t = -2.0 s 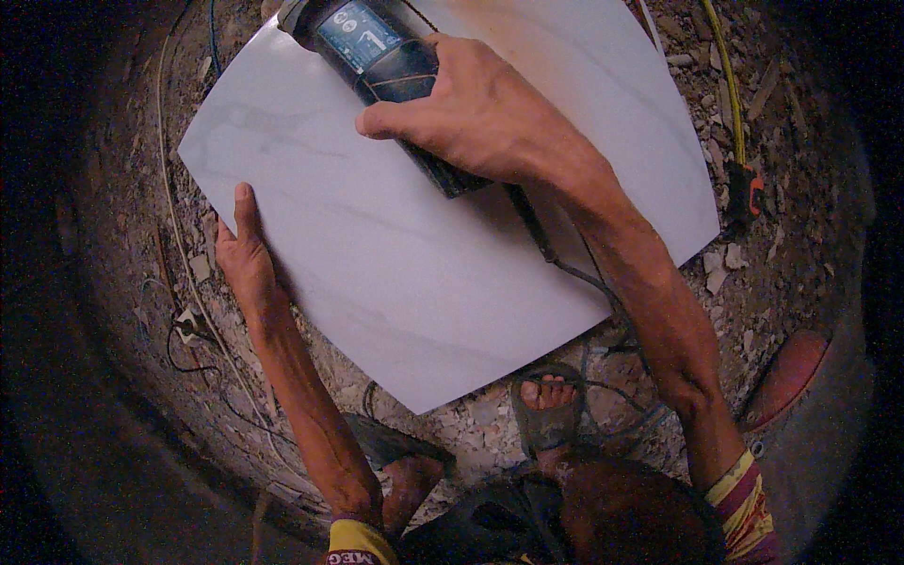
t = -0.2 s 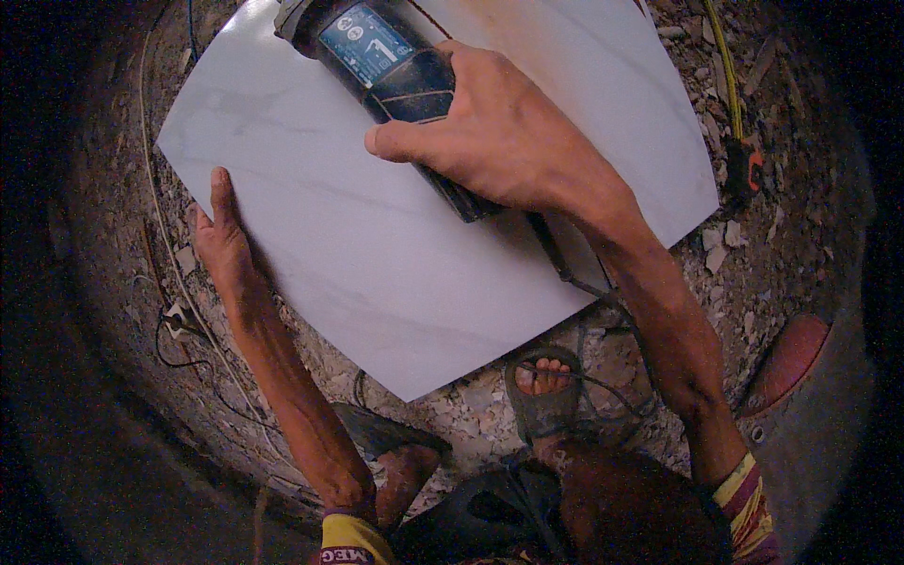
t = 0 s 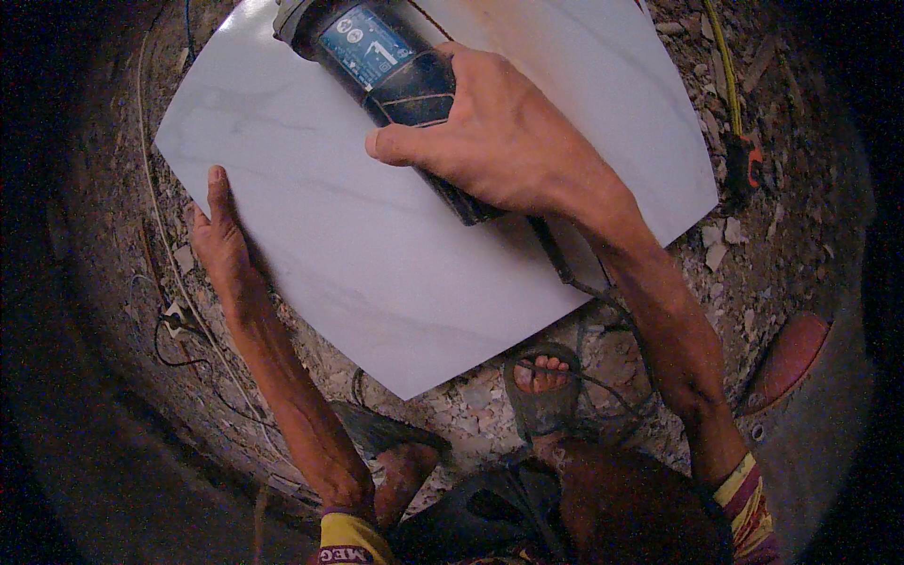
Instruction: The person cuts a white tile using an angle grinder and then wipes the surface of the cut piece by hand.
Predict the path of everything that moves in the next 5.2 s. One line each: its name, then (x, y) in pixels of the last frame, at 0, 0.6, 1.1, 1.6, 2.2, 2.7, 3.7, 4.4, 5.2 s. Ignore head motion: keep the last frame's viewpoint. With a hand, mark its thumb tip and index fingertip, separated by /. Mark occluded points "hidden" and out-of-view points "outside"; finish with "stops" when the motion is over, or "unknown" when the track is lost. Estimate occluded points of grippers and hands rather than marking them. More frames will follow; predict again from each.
blue angle grinder: (390, 81) (388, 100) (407, 98) (414, 114) (424, 125) (440, 140) (453, 156) (468, 178) (483, 195)
left hand: (218, 171)/(226, 175) (202, 180)/(226, 184) (219, 168)/(229, 181) (214, 170)/(220, 188) (213, 169)/(217, 181) stops
right hand: (387, 147)/(425, 105) (391, 172)/(425, 128) (408, 170)/(442, 128) (419, 185)/(451, 136) (431, 201)/(461, 155) (442, 221)/(472, 171) (454, 241)/(482, 184) (477, 265)/(502, 203) (490, 280)/(515, 219)

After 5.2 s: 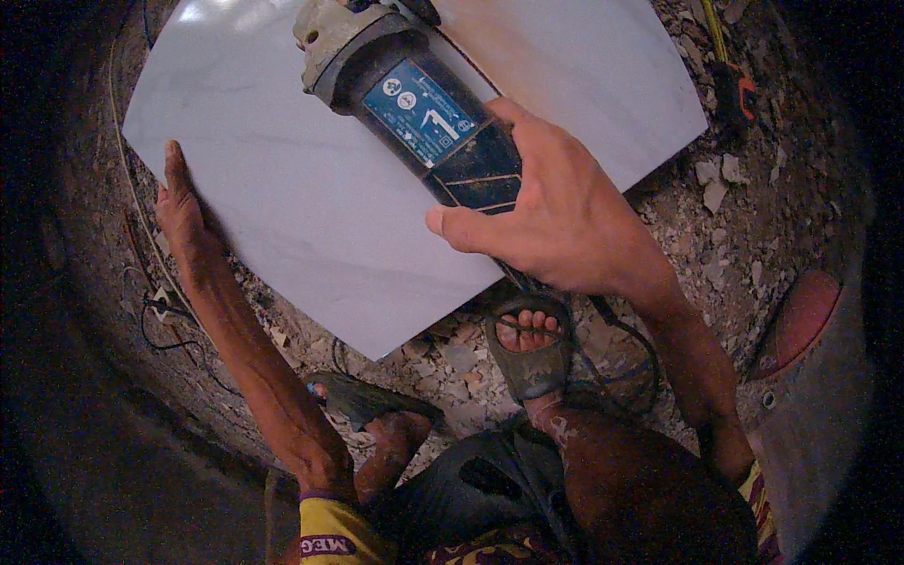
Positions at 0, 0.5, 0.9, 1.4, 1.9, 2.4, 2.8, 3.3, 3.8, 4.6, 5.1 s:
blue angle grinder: (432, 127) (444, 142) (455, 151) (466, 161) (477, 175) (489, 189) (496, 200) (504, 205) (515, 218) (524, 233) (533, 241)
right hand: (443, 217)/(475, 153) (461, 227)/(486, 167) (466, 245)/(501, 164) (477, 257)/(507, 178) (489, 272)/(523, 179) (500, 289)/(528, 205) (507, 299)/(525, 217) (518, 298)/(534, 227) (524, 313)/(541, 239) (539, 317)/(568, 241) (542, 326)/(568, 259)

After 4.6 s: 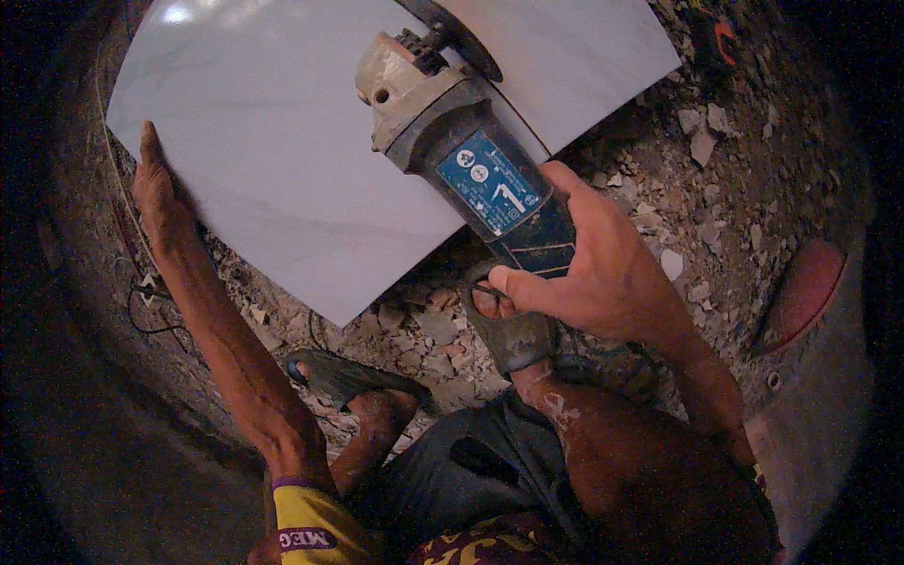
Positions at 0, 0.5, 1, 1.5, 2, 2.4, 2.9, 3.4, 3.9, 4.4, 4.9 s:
blue angle grinder: (484, 179) (493, 187) (499, 195) (505, 203) (505, 209) (513, 214) (516, 218) (523, 224) (529, 228) (526, 232) (532, 236)
left hand: (151, 125)/(171, 127) (150, 123)/(170, 126) (147, 123)/(165, 124) (149, 122)/(169, 129) (140, 128)/(155, 131) (154, 104)/(170, 113) (145, 126)/(164, 119) stops
right hand: (506, 269)/(535, 187) (510, 279)/(536, 206) (515, 288)/(540, 212) (526, 293)/(544, 223) (527, 301)/(543, 228) (533, 300)/(547, 228) (540, 304)/(556, 234) (541, 316)/(557, 237) (544, 317)/(562, 242) (543, 320)/(563, 245) (543, 324)/(563, 250)

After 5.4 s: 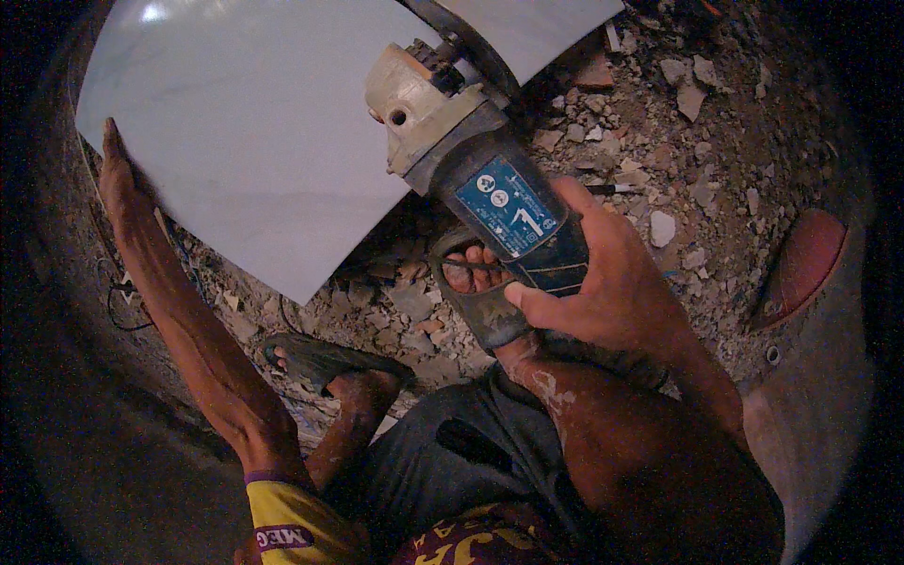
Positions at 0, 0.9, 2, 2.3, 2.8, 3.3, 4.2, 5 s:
blue angle grinder: (499, 196) (508, 203) (513, 206) (517, 209) (517, 212) (560, 245) (617, 117) (725, 159)
large white marbled tile: (275, 92) (277, 89) (276, 89) (279, 88) (277, 89) (272, 88) (218, 95) (269, 62)
left hand: (113, 121)/(131, 121) (115, 119)/(131, 118) (114, 121)/(131, 116) (116, 119)/(132, 115) (114, 122)/(131, 112) (117, 119)/(138, 122) (600, 150)/(556, 92) (199, 181)/(235, 176)
right hand: (516, 299)/(534, 198) (527, 302)/(549, 203) (533, 306)/(552, 207) (531, 301)/(545, 215) (531, 293)/(548, 205) (551, 326)/(565, 238) (563, 242)/(589, 168) (676, 171)/(724, 191)

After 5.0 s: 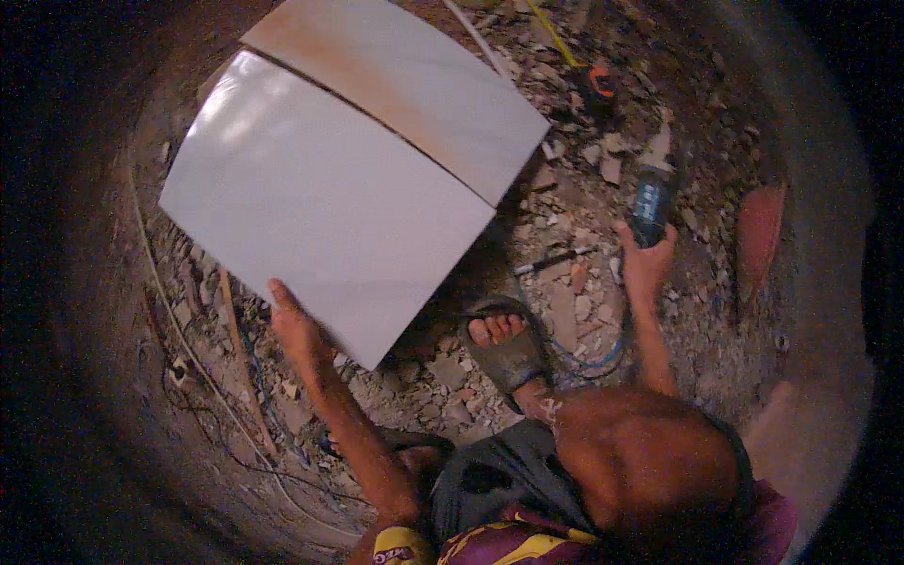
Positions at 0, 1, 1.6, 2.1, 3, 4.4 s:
large white marbled tile: (322, 195) (298, 238) (315, 215) (326, 217) (321, 202) (129, 465)
left hand: (266, 284)/(290, 285) (198, 307)/(223, 300) (243, 291)/(275, 279) (258, 289)/(248, 280) (404, 205)/(401, 133) outside/(200, 548)
right hand: (617, 221)/(661, 220) (627, 210)/(663, 203) (472, 300)/(458, 262) (419, 291)/(425, 282) (441, 307)/(440, 280) outside

